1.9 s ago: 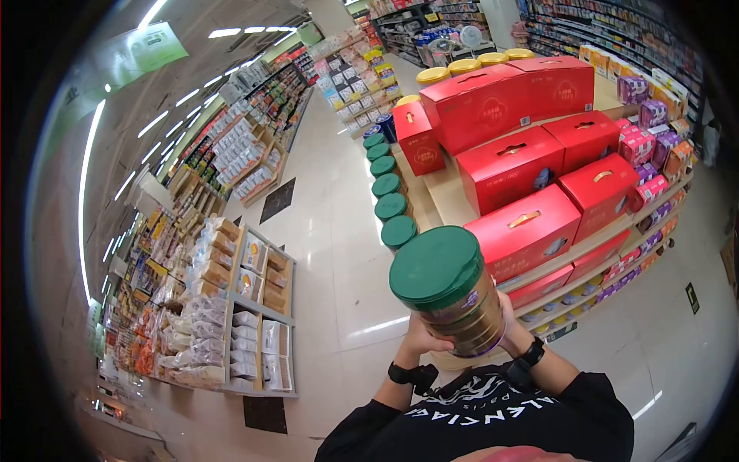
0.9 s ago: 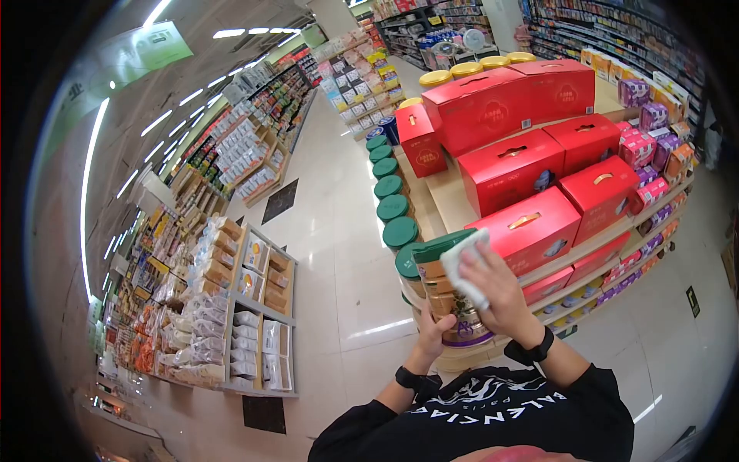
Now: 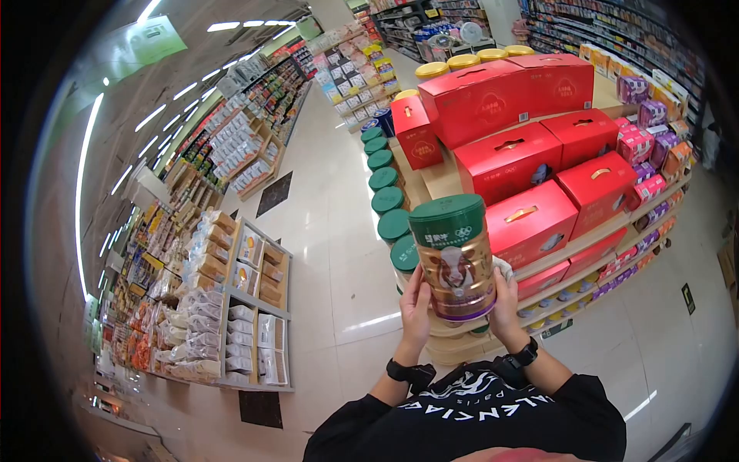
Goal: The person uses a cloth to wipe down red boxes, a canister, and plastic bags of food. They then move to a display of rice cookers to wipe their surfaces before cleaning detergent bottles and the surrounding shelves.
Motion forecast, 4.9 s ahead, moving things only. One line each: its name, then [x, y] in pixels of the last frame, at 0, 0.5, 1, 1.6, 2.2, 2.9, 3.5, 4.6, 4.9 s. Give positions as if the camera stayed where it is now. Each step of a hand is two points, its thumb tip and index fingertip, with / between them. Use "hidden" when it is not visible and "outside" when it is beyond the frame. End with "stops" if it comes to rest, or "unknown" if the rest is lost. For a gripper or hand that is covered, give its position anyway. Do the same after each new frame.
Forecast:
gold canister with green lid: [455, 259] [445, 280] [435, 281] [474, 277] [482, 288] [493, 269] [458, 283] [442, 266] [444, 258]
white cloth: [503, 269] [447, 262] [477, 274] [489, 254] [499, 234] [514, 294] hidden hidden hidden
left hand: [436, 288]/[421, 263] [427, 310]/[444, 287] [411, 311]/[429, 282] [459, 298]/[440, 264] [468, 318]/[456, 268] [473, 302]/[462, 252] [457, 293]/[431, 256] [458, 290]/[451, 269] [453, 283]/[443, 275]
right hand: [497, 269]/[486, 260] [463, 287]/[443, 268] [469, 272]/[461, 265] [484, 275]/[466, 273] [509, 247]/[488, 244] [507, 281]/[506, 263] [464, 290]/[463, 253] [469, 296]/[475, 263] [466, 310]/[468, 285]

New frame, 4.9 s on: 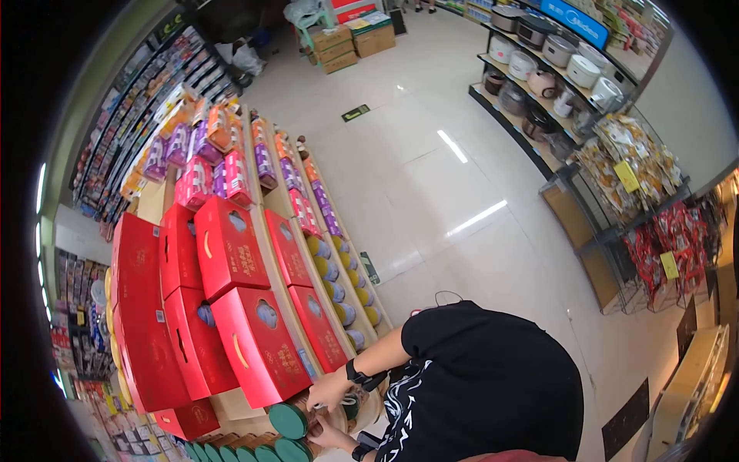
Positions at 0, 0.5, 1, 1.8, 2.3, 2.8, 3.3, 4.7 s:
white cloth: hidden [393, 343] [538, 272] [623, 241] [648, 184] [680, 174] [680, 177] [682, 154]
left hand: [314, 415]/[309, 422] [369, 403]/[363, 399] [434, 347]/[424, 334] [558, 222]/[554, 212] [645, 178]/[645, 177] [669, 155]/[667, 157] [669, 156]/[668, 159] [672, 151]/[671, 147]
right hand: [334, 411]/[310, 409] [396, 357]/[382, 337] [532, 274]/[533, 262] [622, 239]/[627, 232] [652, 188]/[655, 184] [682, 174]/[680, 175] [682, 176]/[680, 178] [679, 165]/[683, 153]

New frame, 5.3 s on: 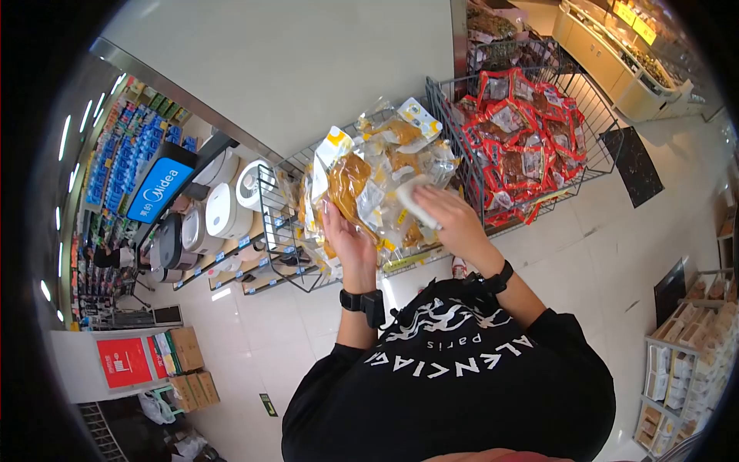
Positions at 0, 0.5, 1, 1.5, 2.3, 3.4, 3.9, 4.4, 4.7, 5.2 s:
white cloth: [416, 201] [439, 206] [385, 209] [368, 220] [350, 248] [359, 273] [375, 212] [416, 248] [403, 248] [422, 228]
clear bag with yellow chicken leg: [350, 185] [394, 178] [388, 199] [355, 209] [361, 225] [329, 226] [365, 223] [355, 221] [357, 218] [391, 143]
left hand: [328, 204]/[330, 192] [398, 192]/[369, 184] [388, 209]/[394, 185] [345, 218]/[366, 194] [340, 229]/[358, 201] [298, 238]/[324, 208] [338, 228]/[358, 205] [323, 221]/[342, 201] [337, 205]/[330, 199] [382, 194]/[365, 183]
right hand: [438, 218]/[419, 192] [425, 216]/[420, 201] [396, 221]/[371, 205] [380, 228]/[354, 216] [364, 257]/[341, 253] [374, 287]/[354, 282] [388, 225]/[365, 217] [417, 241]/[399, 235] [394, 253]/[383, 228] [417, 188]/[411, 179]

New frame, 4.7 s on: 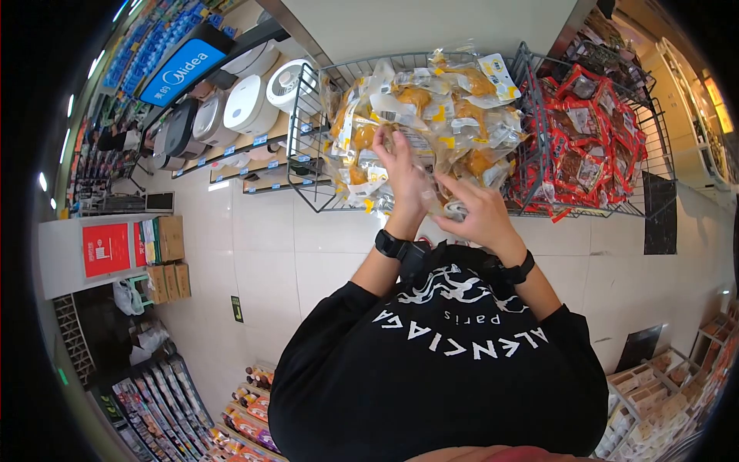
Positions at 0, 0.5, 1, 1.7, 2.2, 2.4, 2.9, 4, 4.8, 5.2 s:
white cloth: [454, 209] [475, 192] [444, 190] [378, 178] [409, 208] [440, 223] [315, 265] [283, 290] [262, 274] [278, 243]
clear bag with yellow chicken leg: [413, 156] [475, 91] [405, 175] [367, 141] [379, 158] [346, 185] [311, 248] [280, 238] [261, 221] [218, 223]
left hand: [395, 134]/[385, 124] [451, 141]/[434, 122] [389, 154]/[381, 148] [361, 164]/[354, 158] [347, 189]/[356, 164] [332, 216]/[337, 187] [312, 280]/[307, 252] [272, 268]/[273, 242] [265, 255]/[266, 232] [225, 249]/[223, 226]
right hand: [442, 210]/[441, 179] [487, 150]/[480, 136] [428, 161]/[420, 157] [372, 148]/[383, 144] [416, 169]/[417, 165] [459, 213]/[447, 197] [317, 274]/[300, 263] [294, 305]/[277, 294] [274, 283]/[253, 273] [294, 251]/[271, 240]

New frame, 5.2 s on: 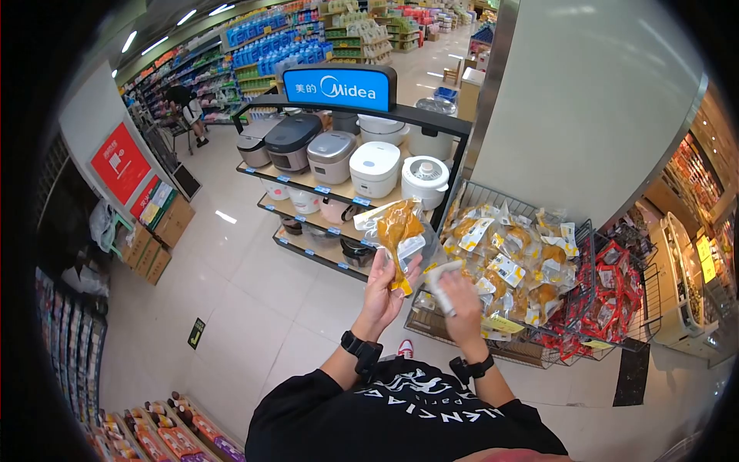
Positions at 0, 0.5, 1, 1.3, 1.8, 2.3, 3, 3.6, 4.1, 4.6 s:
white cloth: [442, 285] [434, 283] [478, 248] [440, 270] [485, 283] [480, 301] [446, 298] [410, 318] [459, 305] [468, 368]
clear bag with yellow chicken leg: [398, 234] [452, 269] [449, 265] [434, 275] [449, 268] [450, 287] [428, 312] [411, 292] [421, 306] [431, 322]
left hand: [393, 261]/[393, 241] [433, 290]/[439, 273] [429, 292]/[432, 269] [427, 290]/[428, 269] [417, 289]/[424, 270] [426, 300]/[422, 275] [423, 307]/[444, 313] [387, 284]/[419, 287] [401, 290]/[427, 292] [416, 298]/[424, 292]
right hand: [449, 299]/[441, 279] [432, 298]/[427, 279] [479, 255]/[481, 230] [441, 280]/[437, 259] [475, 289]/[481, 278] [466, 295]/[476, 282] [450, 303]/[452, 284] [416, 332]/[407, 318] [468, 316]/[468, 298] [472, 341]/[453, 333]

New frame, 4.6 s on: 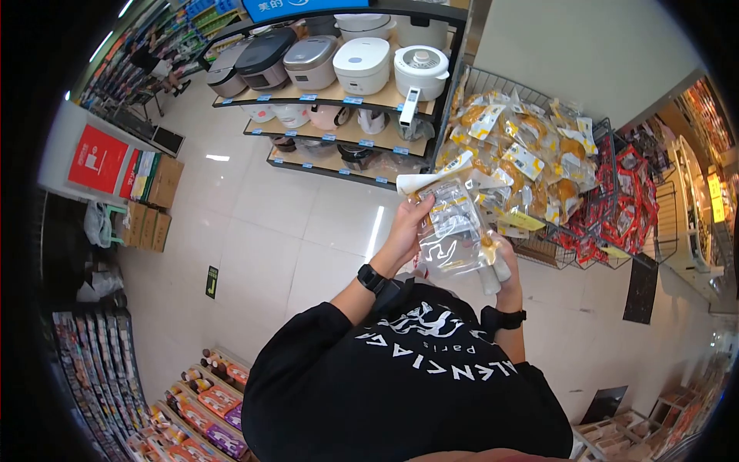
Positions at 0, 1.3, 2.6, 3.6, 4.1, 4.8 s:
white cloth: [494, 273] [467, 292] [499, 201] [330, 162] [323, 115] [372, 42]
clear bag with yellow chicken leg: [450, 222] [468, 222] [477, 152] hidden hidden hidden
left hand: [430, 195]/[438, 186] [461, 212]/[471, 210] [484, 185]/[483, 190] [321, 160]/[325, 158] [302, 123]/[304, 119] [343, 71]/[340, 55]
right hand: [498, 241]/[474, 232] [462, 284]/[461, 274] [506, 189]/[511, 180] [330, 161]/[333, 156] [323, 116]/[326, 115] [374, 52]/[370, 38]

